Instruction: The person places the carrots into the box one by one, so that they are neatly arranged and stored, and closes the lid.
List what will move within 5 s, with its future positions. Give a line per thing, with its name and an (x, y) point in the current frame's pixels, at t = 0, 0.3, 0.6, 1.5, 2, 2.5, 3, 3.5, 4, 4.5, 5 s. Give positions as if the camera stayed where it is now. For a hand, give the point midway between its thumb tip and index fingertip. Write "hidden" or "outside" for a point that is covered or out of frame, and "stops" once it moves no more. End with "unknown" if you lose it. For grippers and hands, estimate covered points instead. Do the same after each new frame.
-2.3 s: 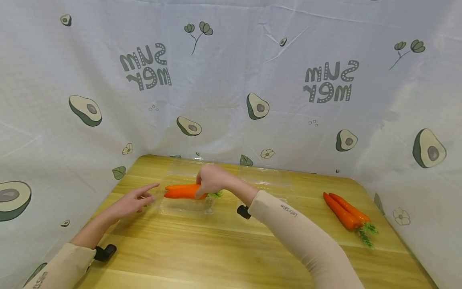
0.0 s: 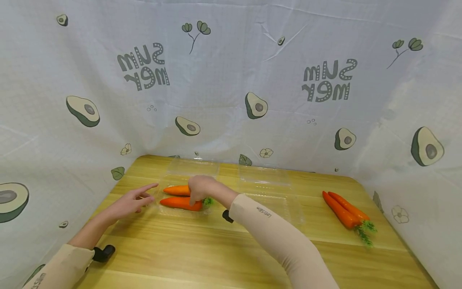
left hand: (163, 192) (163, 192) (163, 192) (165, 190) (168, 182) (185, 181) (206, 187) (227, 195) (241, 204) (247, 206) (247, 204)
right hand: (202, 202) (202, 202) (201, 198) (227, 187) (245, 187) (259, 186) (275, 186) (287, 189) (298, 190) (310, 193) (325, 196)

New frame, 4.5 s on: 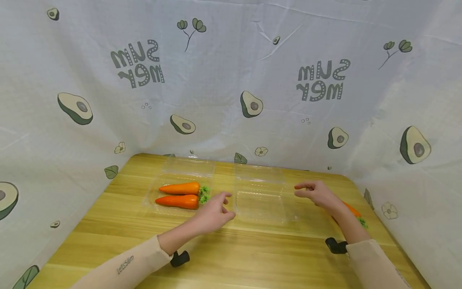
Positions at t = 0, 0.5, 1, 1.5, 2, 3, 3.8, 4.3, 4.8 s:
orange carrot with green top: (335, 210) (335, 210) (335, 210) (335, 210) (334, 208) (327, 215) (327, 215) stops
right hand: (304, 191) (319, 194) (331, 196) (340, 201) (349, 206) (354, 219) unknown

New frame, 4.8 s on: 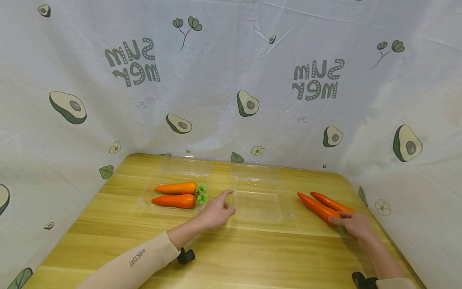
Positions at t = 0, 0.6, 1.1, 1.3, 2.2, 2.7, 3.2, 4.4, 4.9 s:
orange carrot with green top: (320, 210) (320, 204) (317, 199) (314, 195) (305, 183) (299, 179) (286, 179) (261, 189) (257, 193)
right hand: (345, 216) (343, 210) (339, 206) (337, 203) (327, 189) (320, 185) (307, 183) (281, 190) (277, 193)

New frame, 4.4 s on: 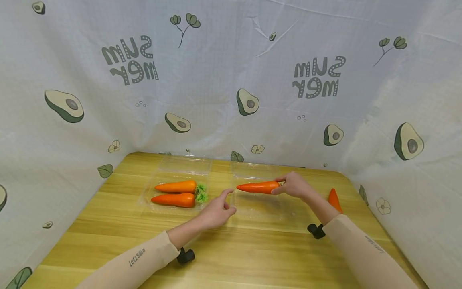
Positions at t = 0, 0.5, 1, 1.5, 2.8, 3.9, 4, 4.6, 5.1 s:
right hand: (281, 189) (277, 192) (277, 196) (277, 197) (290, 191) (324, 189) (327, 190) (338, 196) (346, 203)

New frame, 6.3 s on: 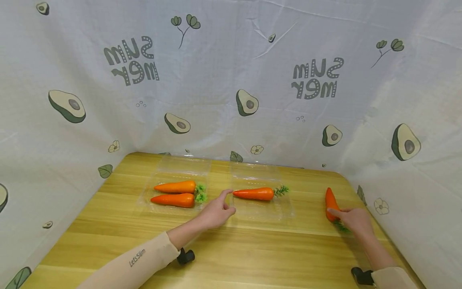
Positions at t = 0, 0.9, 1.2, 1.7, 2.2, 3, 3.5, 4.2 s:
orange carrot with green top: (331, 205) (329, 204) (327, 203) (322, 197) (316, 190) (302, 182) (287, 183) (273, 188)
right hand: (344, 213) (345, 217) (345, 215) (338, 212) (330, 200) (318, 194) (307, 194) (292, 198)

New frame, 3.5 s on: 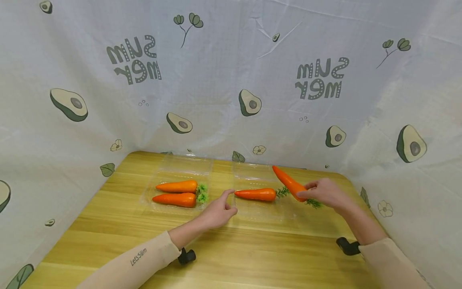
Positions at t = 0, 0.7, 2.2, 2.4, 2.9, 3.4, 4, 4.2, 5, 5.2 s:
orange carrot with green top: (290, 185) (275, 190) (258, 205) (257, 205) (259, 207) stops
right hand: (309, 196) (294, 199) (281, 211) (281, 213) (281, 213) (276, 211) (277, 212) (273, 209) (274, 201) (271, 198)

